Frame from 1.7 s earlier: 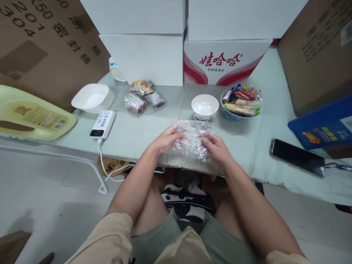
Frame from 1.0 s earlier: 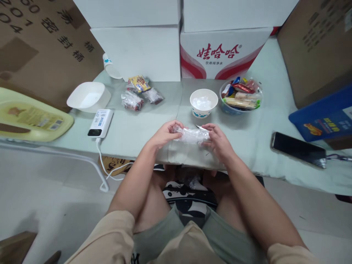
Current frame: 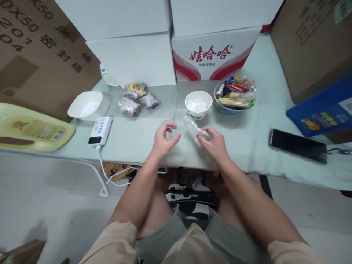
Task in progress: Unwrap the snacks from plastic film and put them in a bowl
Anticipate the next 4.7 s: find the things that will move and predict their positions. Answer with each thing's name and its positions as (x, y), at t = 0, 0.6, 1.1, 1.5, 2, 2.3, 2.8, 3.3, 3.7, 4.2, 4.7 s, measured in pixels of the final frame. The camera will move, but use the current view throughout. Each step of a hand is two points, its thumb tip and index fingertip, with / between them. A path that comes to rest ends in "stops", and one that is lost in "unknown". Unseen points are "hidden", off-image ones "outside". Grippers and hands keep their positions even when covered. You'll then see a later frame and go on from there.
clear plastic film: (196, 130) (179, 114) (204, 106) hidden hidden hidden hidden hidden hidden hidden hidden
blue bowl full of snacks: (235, 96) (235, 96) (235, 96) (235, 96) (235, 96) (235, 96) (235, 96) (235, 96) (253, 91) (259, 84) (261, 38)
white utility knife: (220, 138) (220, 138) (220, 138) (220, 138) (201, 130) (203, 131) (208, 134) stops
left hand: (183, 133)/(177, 123) (184, 115)/(180, 113) (203, 111)/(206, 110) (208, 107)/(210, 105) (200, 100)/(201, 100) (190, 122)/(187, 125) (184, 118)/(188, 123) (187, 119)/(190, 124) (196, 116)/(198, 122) (199, 111)/(200, 116) (188, 105)/(191, 109)
right hand: (196, 135)/(199, 133) (204, 131)/(198, 125) (206, 129)/(203, 131) (206, 127)/(204, 128) (210, 128)/(206, 129) (208, 135)/(206, 130) (219, 122)/(218, 116) (223, 120)/(223, 112) (241, 119)/(240, 111) (240, 111)/(244, 99) (242, 80)/(246, 71)

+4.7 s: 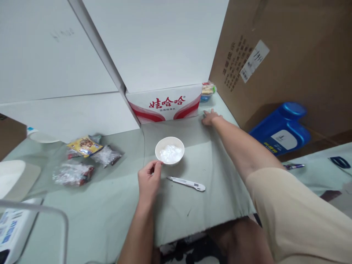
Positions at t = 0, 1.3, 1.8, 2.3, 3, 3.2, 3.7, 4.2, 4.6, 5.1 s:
single paper cup with blue print: (169, 152) (169, 152) (169, 152) (169, 152) (169, 152) (169, 152) (173, 155) (149, 145) (152, 142) (152, 142)
stack of paper cups with blue print: (40, 136) (21, 140) (17, 154) (31, 149) stops
white square bowl: (15, 180) (15, 180) (15, 180) outside (179, 124) (221, 147) (182, 132) stops
dark brown snack packet: (106, 156) (106, 156) (106, 156) (106, 156) (106, 156) (106, 156) (106, 156) (106, 156) (115, 164) (157, 179)
clear plastic film: (106, 156) (106, 156) (106, 156) (106, 156) (106, 156) (106, 156) (106, 156) (106, 156) (113, 163) (156, 176)
left hand: (159, 164)/(163, 166) (31, 222)/(43, 226) (17, 234)/(31, 235) (5, 237)/(15, 239) outside/(3, 248) (45, 213)/(51, 216) (83, 194)/(89, 195) (62, 206)/(69, 209) (49, 217)/(56, 221) (160, 200)/(158, 177)
right hand: (203, 121)/(204, 113) (0, 158)/(15, 153) (16, 165)/(4, 160) (16, 211)/outside (162, 172)/(157, 152) (208, 168)/(202, 159) (178, 170)/(177, 153) (129, 166)/(122, 150) (112, 178)/(107, 166) (156, 202)/(160, 183)

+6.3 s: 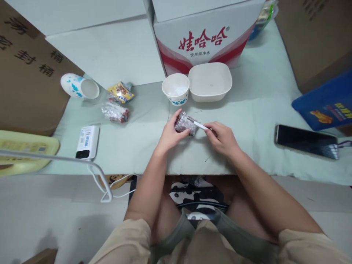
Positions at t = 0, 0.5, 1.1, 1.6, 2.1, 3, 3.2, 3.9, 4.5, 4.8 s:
white utility knife: (202, 127) (201, 127) (216, 123) (224, 121) stops
dark brown snack packet: (186, 124) (189, 127) (180, 124) (191, 133) (185, 133) (193, 143) (195, 141) (193, 141) (193, 138) (189, 140)
clear plastic film: (186, 124) (189, 127) (180, 123) (192, 133) (180, 131) (192, 140) (195, 143) (194, 137) (195, 143) (188, 143)
left hand: (189, 130)/(182, 109) (191, 133)/(186, 112) (180, 127)/(175, 113) (188, 133)/(188, 128) (165, 112)/(165, 115) (194, 133)/(196, 130) (196, 136)/(202, 132) (188, 133)/(187, 133) (186, 145)/(182, 144) (167, 133)/(165, 134)
right hand: (206, 130)/(201, 129) (205, 132)/(200, 127) (220, 127)/(215, 123) (200, 138)/(196, 127) (204, 143)/(202, 143) (197, 142)/(198, 131) (195, 144)/(197, 135) (198, 147)/(194, 137) (196, 171)/(195, 174) (195, 172)/(195, 174)

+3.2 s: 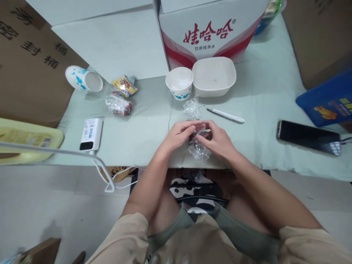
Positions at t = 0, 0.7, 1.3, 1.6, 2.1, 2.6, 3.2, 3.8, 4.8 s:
dark brown snack packet: (197, 134) (195, 134) (196, 131) (191, 133) (191, 133) (205, 130) (205, 73) (209, 86) (209, 86)
clear plastic film: (197, 136) (197, 130) (197, 136) (190, 137) (192, 137) (192, 135) (170, 116) (164, 119) (172, 133)
left hand: (199, 128)/(204, 124) (190, 126)/(189, 126) (188, 138)/(184, 137) (169, 126)/(167, 127) (176, 139)/(178, 132) (179, 141)/(180, 129) (155, 127)/(151, 118) (149, 128)/(146, 120) (152, 145)/(154, 145)
right hand: (197, 136)/(199, 128) (200, 140)/(196, 130) (198, 163)/(196, 166) (196, 164)/(197, 166) (202, 138)/(202, 142) (198, 133)/(200, 122) (210, 82)/(206, 67) (203, 95)/(199, 85) (198, 147)/(196, 147)

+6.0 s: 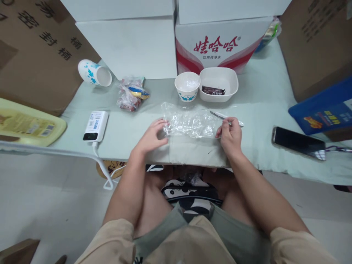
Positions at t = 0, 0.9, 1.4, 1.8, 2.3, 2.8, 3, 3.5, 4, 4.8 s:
clear plastic film: (190, 122) (191, 125) (183, 127) (181, 129) (183, 137) (186, 146) (186, 148) (192, 144) (196, 148) (195, 146)
left hand: (166, 135)/(169, 127) (167, 123)/(164, 123) (158, 126)/(157, 128) (157, 132)/(156, 127) (162, 131)/(162, 121) (178, 137)/(179, 121) (180, 134)/(180, 125) (170, 127)/(170, 114) (174, 130)/(173, 121) (176, 132)/(173, 131)
right hand: (224, 119)/(223, 122) (215, 123)/(216, 125) (213, 124)/(213, 123) (209, 130)/(211, 122) (210, 145)/(199, 136) (190, 141)/(189, 138) (191, 144)/(192, 143) (193, 142)/(197, 140) (195, 141)/(199, 139) (196, 141)/(200, 139)

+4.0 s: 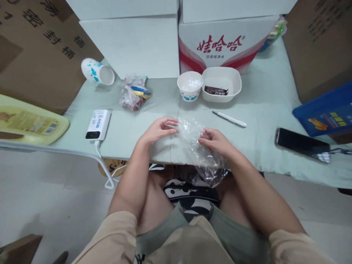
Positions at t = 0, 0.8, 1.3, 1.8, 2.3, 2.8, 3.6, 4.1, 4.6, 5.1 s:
clear plastic film: (198, 148) (197, 146) (196, 147) (192, 145) (194, 143) (192, 137) (192, 137) (193, 134) (197, 128) (196, 135)
left hand: (177, 130)/(176, 121) (178, 132)/(175, 130) (172, 131)/(170, 127) (174, 124)/(169, 111) (189, 130)/(190, 126) (188, 129)/(188, 127) (180, 124)/(181, 122) (182, 126)/(180, 110) (189, 127)/(190, 123) (182, 124)/(183, 123)
right hand: (197, 141)/(201, 139) (198, 141)/(202, 140) (198, 140)/(203, 140) (201, 134)/(199, 132) (199, 130)/(206, 129) (201, 132)/(202, 129) (206, 131)/(202, 130) (201, 133)/(202, 131) (203, 130)/(205, 129) (211, 127)/(209, 126)

